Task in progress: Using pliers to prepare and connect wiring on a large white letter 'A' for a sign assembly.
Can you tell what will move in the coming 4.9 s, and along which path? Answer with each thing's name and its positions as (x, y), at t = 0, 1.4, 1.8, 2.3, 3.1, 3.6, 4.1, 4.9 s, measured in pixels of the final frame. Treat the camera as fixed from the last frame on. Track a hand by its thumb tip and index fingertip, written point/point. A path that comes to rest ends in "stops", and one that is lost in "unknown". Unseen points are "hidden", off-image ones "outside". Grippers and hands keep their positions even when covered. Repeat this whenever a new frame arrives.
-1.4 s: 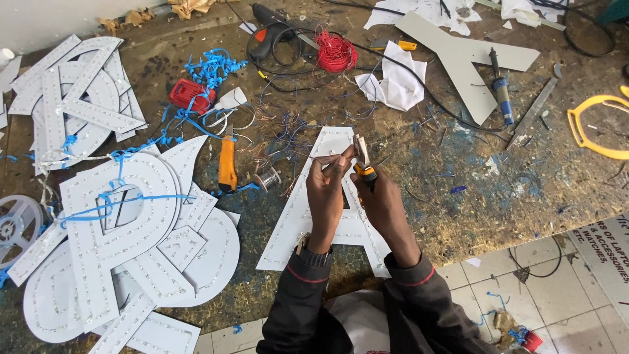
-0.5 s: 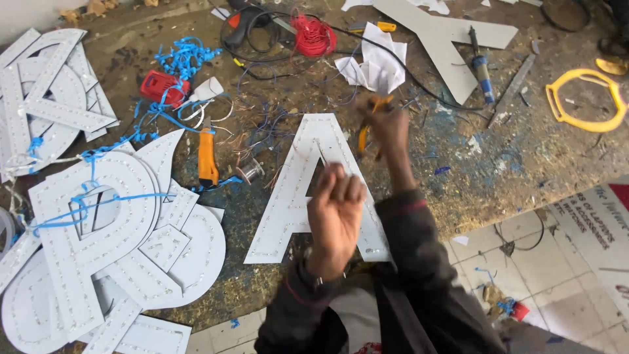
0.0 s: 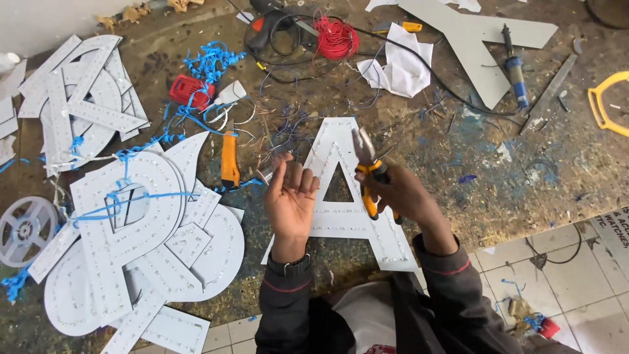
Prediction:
orange and black pliers: (371, 169) (375, 172) (390, 163) (451, 123) (426, 154) (358, 160) (362, 164) (353, 166)
short thin wire piece: (286, 165) (359, 160) (331, 152) (279, 113) hidden hidden hidden hidden
short thin wire piece: hidden hidden hidden hidden (355, 97) (332, 133) (322, 150) (316, 151)
left hand: (281, 164)/(287, 164) (366, 176)/(378, 160) (340, 158)/(346, 160) (274, 114)/(281, 108) (354, 93)/(356, 97) (341, 134)/(340, 134) (310, 141)/(321, 139) (300, 140)/(311, 131)
right hand: (358, 178)/(368, 192) (352, 194)/(369, 190) (381, 169)/(384, 164) (436, 128)/(439, 142) (411, 150)/(409, 176) (343, 161)/(348, 167) (346, 166)/(358, 172) (341, 172)/(347, 170)

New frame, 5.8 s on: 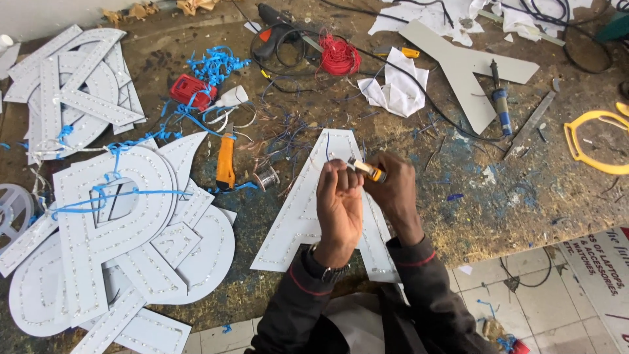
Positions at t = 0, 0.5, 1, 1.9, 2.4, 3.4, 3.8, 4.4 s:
orange and black pliers: (372, 173) (434, 153) (419, 169) (352, 183) (349, 183) (391, 143) (407, 161) (339, 174)
short thin wire piece: (328, 154) (298, 107) hidden hidden hidden hidden hidden hidden
short thin wire piece: hidden hidden (340, 87) (319, 152) (330, 164) (340, 179) (278, 162) (313, 180)
left hand: (328, 166)/(342, 166) (293, 119)/(295, 119) (350, 103)/(345, 103) (323, 152)/(326, 144) (327, 163)/(329, 154) (346, 182)/(353, 181) (274, 170)/(286, 168) (310, 182)/(315, 192)
right hand: (362, 172)/(369, 171) (422, 149)/(417, 163) (408, 166)/(404, 182) (338, 190)/(336, 202) (338, 191)/(340, 205) (369, 154)/(385, 162) (391, 165)/(396, 178) (337, 185)/(345, 184)

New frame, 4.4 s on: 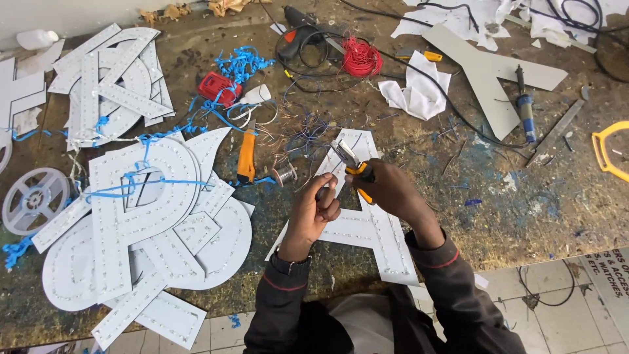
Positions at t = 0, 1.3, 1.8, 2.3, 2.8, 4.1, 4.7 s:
orange and black pliers: (357, 170) (392, 144) (429, 161) (453, 171) (415, 167) (366, 186) (370, 191)
short thin wire piece: (331, 174) (345, 164) (306, 115) hidden hidden hidden hidden
thin blue wire piece: hidden hidden hidden (303, 73) (291, 51) (352, 204) (371, 203)
left hand: (327, 177)/(332, 186) (349, 171)/(358, 162) (304, 115)/(302, 117) (308, 82)/(303, 83) (297, 66)/(294, 63) (345, 173)/(347, 173) (368, 193)/(382, 187)
right hand: (354, 181)/(362, 181) (378, 152)/(393, 157) (414, 160)/(416, 176) (438, 175)/(434, 188) (404, 166)/(399, 182) (356, 192)/(361, 200) (348, 209)/(367, 212)

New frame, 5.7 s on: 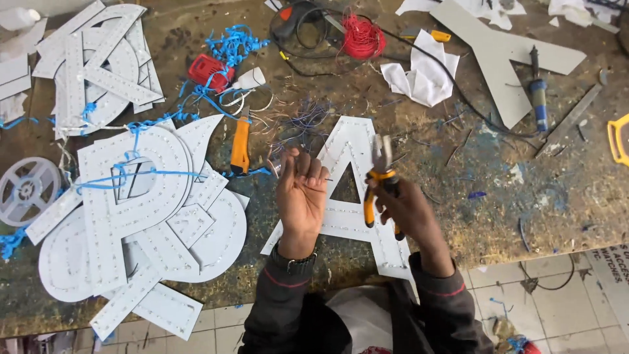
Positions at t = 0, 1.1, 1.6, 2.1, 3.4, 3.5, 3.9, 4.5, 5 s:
orange and black pliers: (381, 176) (372, 158) (405, 166) (349, 190) (388, 181) (394, 179) (440, 105) (430, 155) (449, 163)
thin blue wire piece: (299, 162) (334, 150) (288, 169) (314, 172) (330, 168) (333, 169) (389, 233) (308, 107) hidden
left hand: (288, 158)/(294, 152) (326, 156)/(331, 156) (279, 170)/(287, 167) (310, 183)/(310, 201) (342, 178)/(369, 172) (344, 176)/(364, 162) (388, 231)/(419, 226) (307, 109)/(303, 117) (257, 77)/(257, 82)
right hand: (370, 181)/(373, 196) (361, 161)/(372, 160) (386, 171)/(392, 191) (344, 200)/(345, 205) (372, 180)/(374, 175) (381, 174)/(383, 168) (417, 112)/(433, 119) (412, 155)/(415, 174) (435, 165)/(430, 182)

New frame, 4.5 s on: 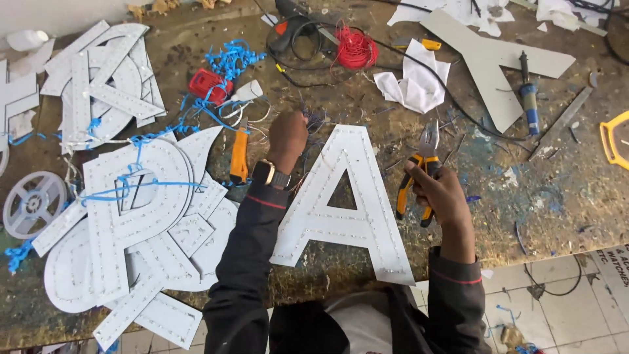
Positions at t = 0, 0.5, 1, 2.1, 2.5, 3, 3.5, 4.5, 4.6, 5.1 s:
orange and black pliers: (425, 162) (443, 170) (370, 179) (349, 197) (379, 158) (417, 170) (354, 191) (383, 190) (393, 190) (377, 172)
thin dark copper-core wire piece: hidden (248, 91) (231, 132) (284, 176) (341, 175) (262, 191) (321, 193) (373, 226) (373, 198) (331, 168)
left hand: (305, 120)/(302, 128) (258, 91)/(258, 96) (216, 128)/(229, 127) (279, 180)/(291, 169) (331, 178)/(338, 170) (252, 199)/(256, 189) (311, 200)/(324, 210) (387, 214)/(402, 209) (371, 196)/(395, 212) (340, 173)/(355, 172)
right hand: (407, 163)/(411, 181) (430, 172)/(425, 189) (355, 186)/(361, 195) (328, 198)/(342, 197) (362, 160)/(378, 161) (402, 179)/(404, 189) (346, 203)/(352, 206) (380, 211)/(388, 210) (377, 201)/(388, 202) (368, 175)/(372, 169)

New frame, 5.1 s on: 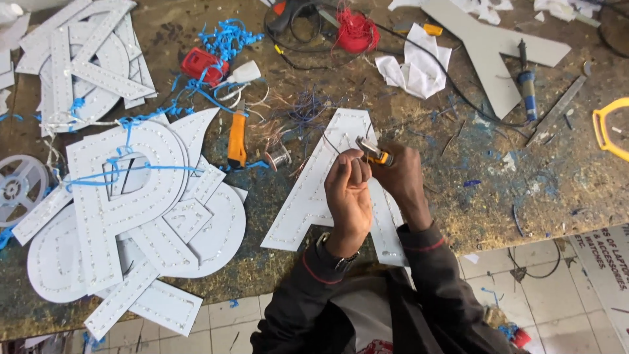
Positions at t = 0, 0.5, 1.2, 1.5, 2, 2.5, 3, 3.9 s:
orange and black pliers: (379, 156) (422, 124) (363, 170) (425, 100) (436, 149) (437, 144) stops
thin dark copper-core wire piece: (337, 150) (272, 176) (334, 163) (407, 260) (288, 127) (283, 143) (283, 141) hidden
left hand: (346, 156)/(361, 154) (259, 181)/(266, 180) (322, 170)/(335, 168) (382, 248)/(408, 254) (281, 138)/(290, 126) (270, 137)/(279, 135) (267, 135)/(280, 131) (283, 101)/(285, 99)
right hand: (370, 159)/(374, 153) (407, 135)/(414, 150) (351, 173)/(361, 164) (406, 102)/(437, 102) (423, 154)/(441, 160) (426, 151)/(447, 160) (427, 154)/(453, 154) (453, 149)/(458, 150)

